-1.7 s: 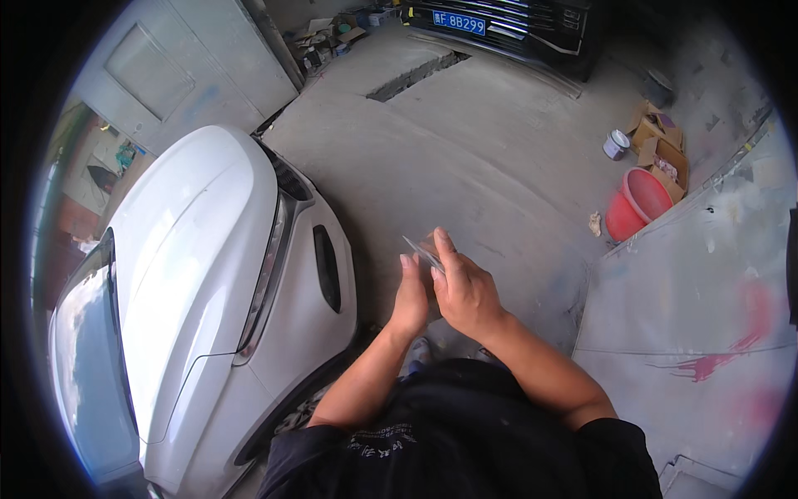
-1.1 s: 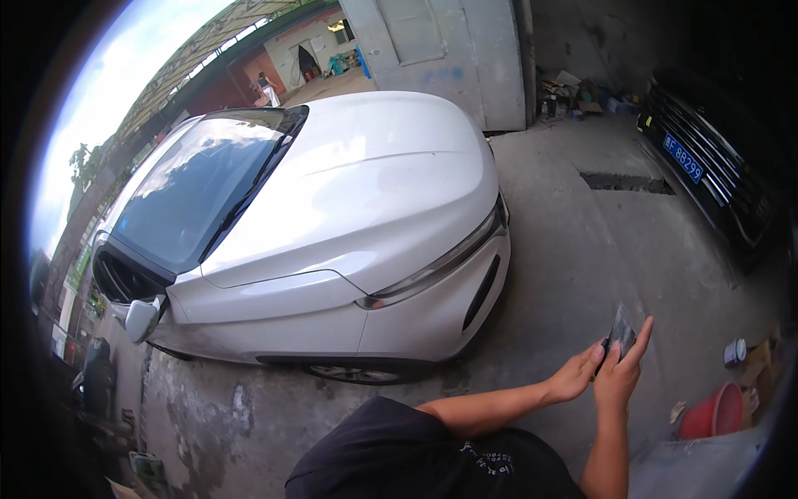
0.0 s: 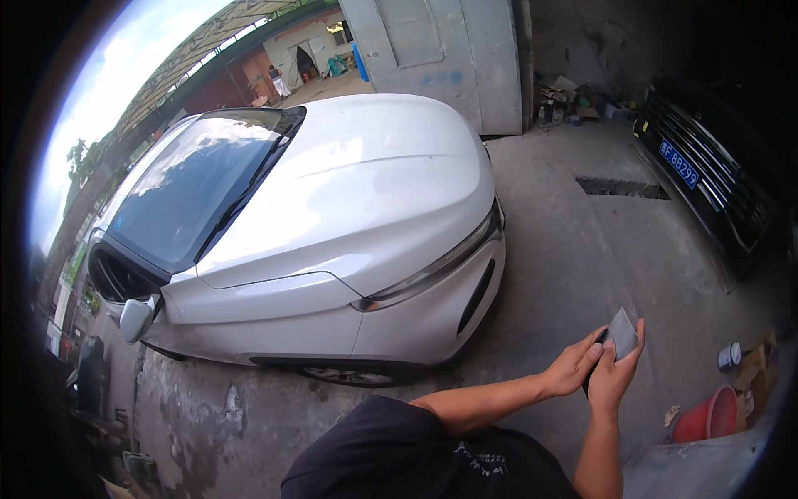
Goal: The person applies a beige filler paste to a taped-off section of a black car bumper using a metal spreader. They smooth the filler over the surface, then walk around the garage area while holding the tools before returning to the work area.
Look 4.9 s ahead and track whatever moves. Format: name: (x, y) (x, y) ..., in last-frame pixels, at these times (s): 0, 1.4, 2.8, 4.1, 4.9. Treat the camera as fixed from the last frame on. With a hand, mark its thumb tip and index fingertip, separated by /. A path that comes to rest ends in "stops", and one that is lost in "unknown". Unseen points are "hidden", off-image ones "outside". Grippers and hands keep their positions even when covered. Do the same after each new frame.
metal filler spreader: (595, 354) (588, 351) (588, 347) (555, 359) (569, 362)
metal filler spreader: (618, 337) hidden (618, 337) (632, 363) (591, 381)
left hand: (598, 347)/(605, 327) (584, 356)/(593, 332) (584, 353)/(594, 334) (573, 341)/(570, 361) (589, 333)/(584, 344)

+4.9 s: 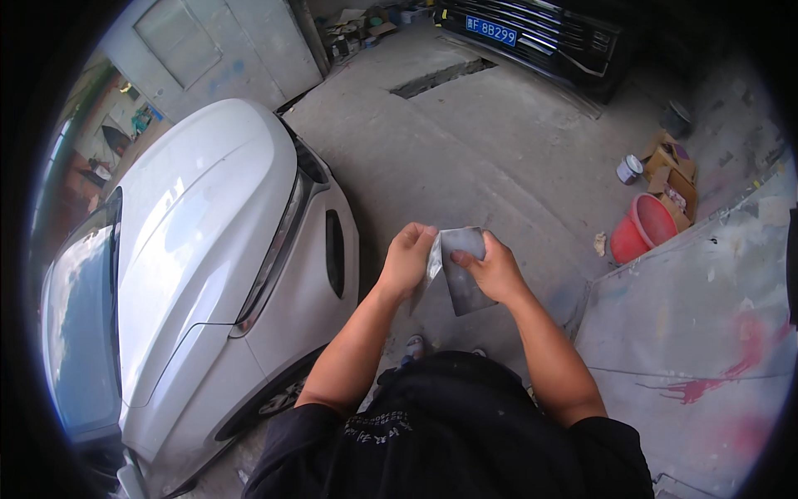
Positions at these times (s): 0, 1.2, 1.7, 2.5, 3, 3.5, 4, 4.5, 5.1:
metal filler spreader: (430, 266) (446, 263) (442, 240) (450, 306) (445, 260) (450, 308) (435, 280) (419, 266) (430, 271)
metal filler spreader: (466, 269) (481, 259) (478, 260) (483, 245) (481, 254) (488, 239) (494, 221) (503, 269) (498, 312)
left hand: (431, 227)/(436, 239) (454, 261)/(451, 240) (450, 250)/(447, 223) (455, 270)/(455, 246) (452, 256)/(451, 235) (458, 268)/(459, 257) (434, 255)/(437, 255) (418, 248)/(426, 241) (431, 253)/(434, 247)
right hand: (452, 254)/(468, 240) (480, 246)/(488, 235) (480, 241)/(490, 225) (485, 228)/(493, 208) (487, 234)/(495, 218) (488, 226)/(493, 214) (504, 207)/(502, 187) (509, 251)/(502, 233) (489, 299)/(495, 263)

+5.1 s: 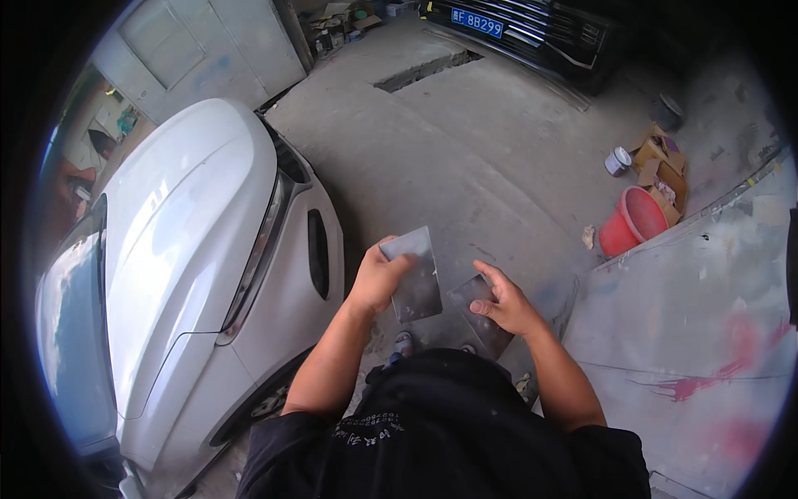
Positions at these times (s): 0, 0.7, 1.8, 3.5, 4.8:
metal filler spreader: (413, 274) (411, 292) (425, 318) (401, 283) (419, 320)
metal filler spreader: (484, 314) (476, 287) (477, 295) (471, 300) (455, 293)
left hand: (413, 256)/(416, 249) (421, 248)/(427, 254) (437, 277)/(435, 280) (417, 246)/(425, 249) (450, 287)/(440, 291)
right hand: (474, 302)/(481, 263) (468, 279)/(488, 229) (470, 286)/(488, 237) (466, 280)/(481, 241) (459, 248)/(462, 212)

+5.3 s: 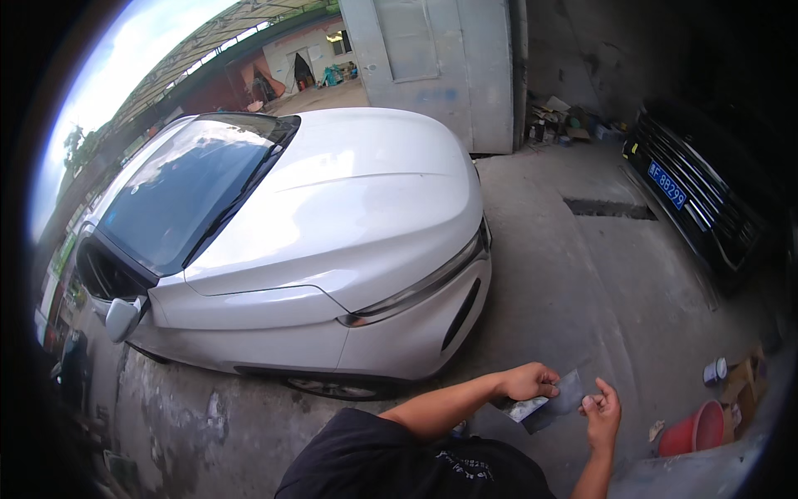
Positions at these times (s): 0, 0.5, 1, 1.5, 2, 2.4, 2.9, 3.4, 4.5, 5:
metal filler spreader: (521, 407) (530, 379) (525, 383) (606, 353) (701, 338) (692, 262) (695, 228) (725, 226) (716, 208) (701, 191)
metal filler spreader: (557, 400) (562, 362) (560, 386) (629, 338) (665, 292) (671, 266) (685, 239) (706, 236) (699, 181) (692, 157)
left hand: (556, 393)/(551, 395) (559, 351)/(557, 359) (562, 377)/(560, 384) (622, 331)/(621, 336) (669, 278)/(672, 284) (675, 254)/(685, 265) (685, 235)/(693, 244) (711, 227)/(717, 237) (697, 177)/(694, 172) (691, 156)/(684, 148)
right hand: (586, 397)/(597, 380) (579, 390)/(600, 375) (581, 393)/(604, 380) (618, 364)/(645, 351) (709, 335)/(719, 331) (698, 262)/(707, 257) (701, 234)/(708, 222) (726, 231)/(731, 220) (718, 200)/(723, 200) (701, 182)/(703, 181)

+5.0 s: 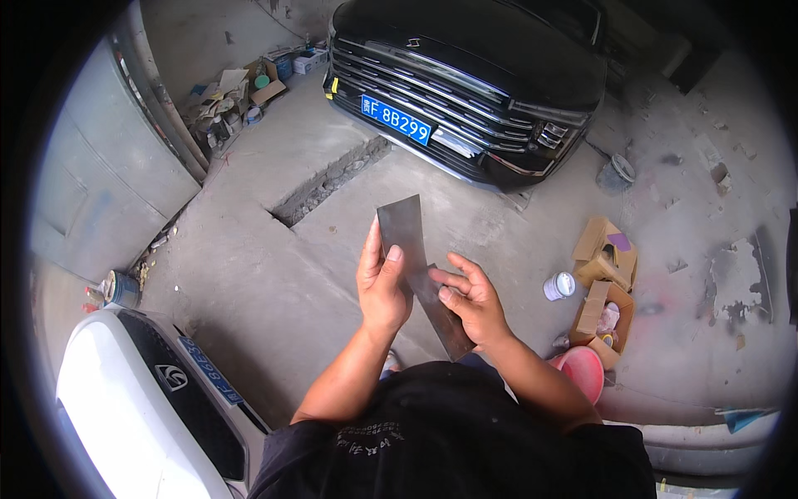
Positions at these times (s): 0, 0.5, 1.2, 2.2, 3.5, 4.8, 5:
metal filler spreader: (445, 314) (450, 316) (458, 297) (460, 288) (488, 249) (507, 263) (496, 277)
metal filler spreader: (403, 241) (428, 232) (452, 220) (465, 215) (417, 264) (432, 264) (415, 287)
left hand: (397, 251)/(377, 212) (417, 237)/(408, 201) (414, 236)/(445, 207) (453, 260)/(455, 215) (410, 259)/(408, 248) (420, 252)/(423, 258) (416, 245)/(420, 265)
right hand: (444, 290)/(450, 255) (454, 291)/(455, 258) (460, 265)/(460, 239) (469, 257)/(466, 234) (496, 260)/(504, 217) (518, 257)/(525, 220) (506, 276)/(507, 238)

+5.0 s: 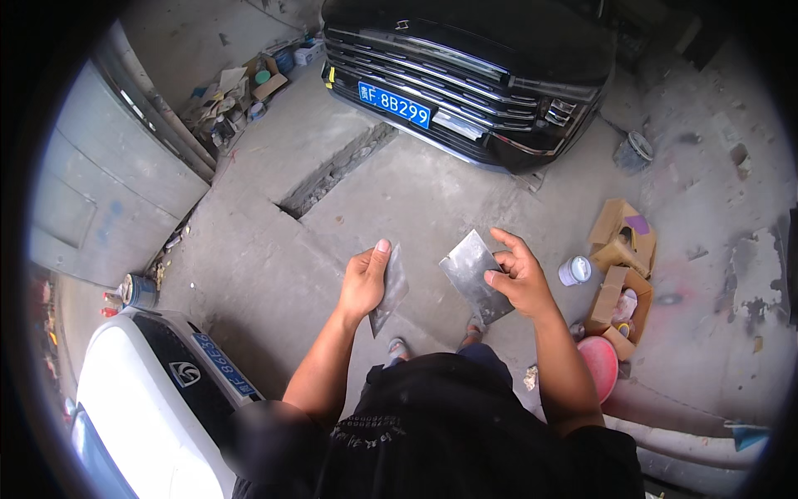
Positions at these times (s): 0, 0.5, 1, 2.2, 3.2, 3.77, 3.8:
metal filler spreader: (478, 277) (468, 294) (476, 283) (583, 286) hidden hidden hidden
metal filler spreader: (389, 289) (418, 313) (405, 317) (545, 284) hidden (521, 247) (523, 247)
left hand: (388, 246)/(395, 265) (437, 277)/(438, 281) (416, 278)/(411, 293) (563, 268)/(558, 274) (528, 249)/(523, 258) (526, 241)/(516, 248) (527, 240)/(517, 248)
right hand: (488, 277)/(491, 233) (473, 294)/(473, 253) (485, 282)/(489, 247) (589, 285)/(591, 266) (574, 336)/(577, 342) (585, 319)/(586, 326) (584, 320)/(585, 326)

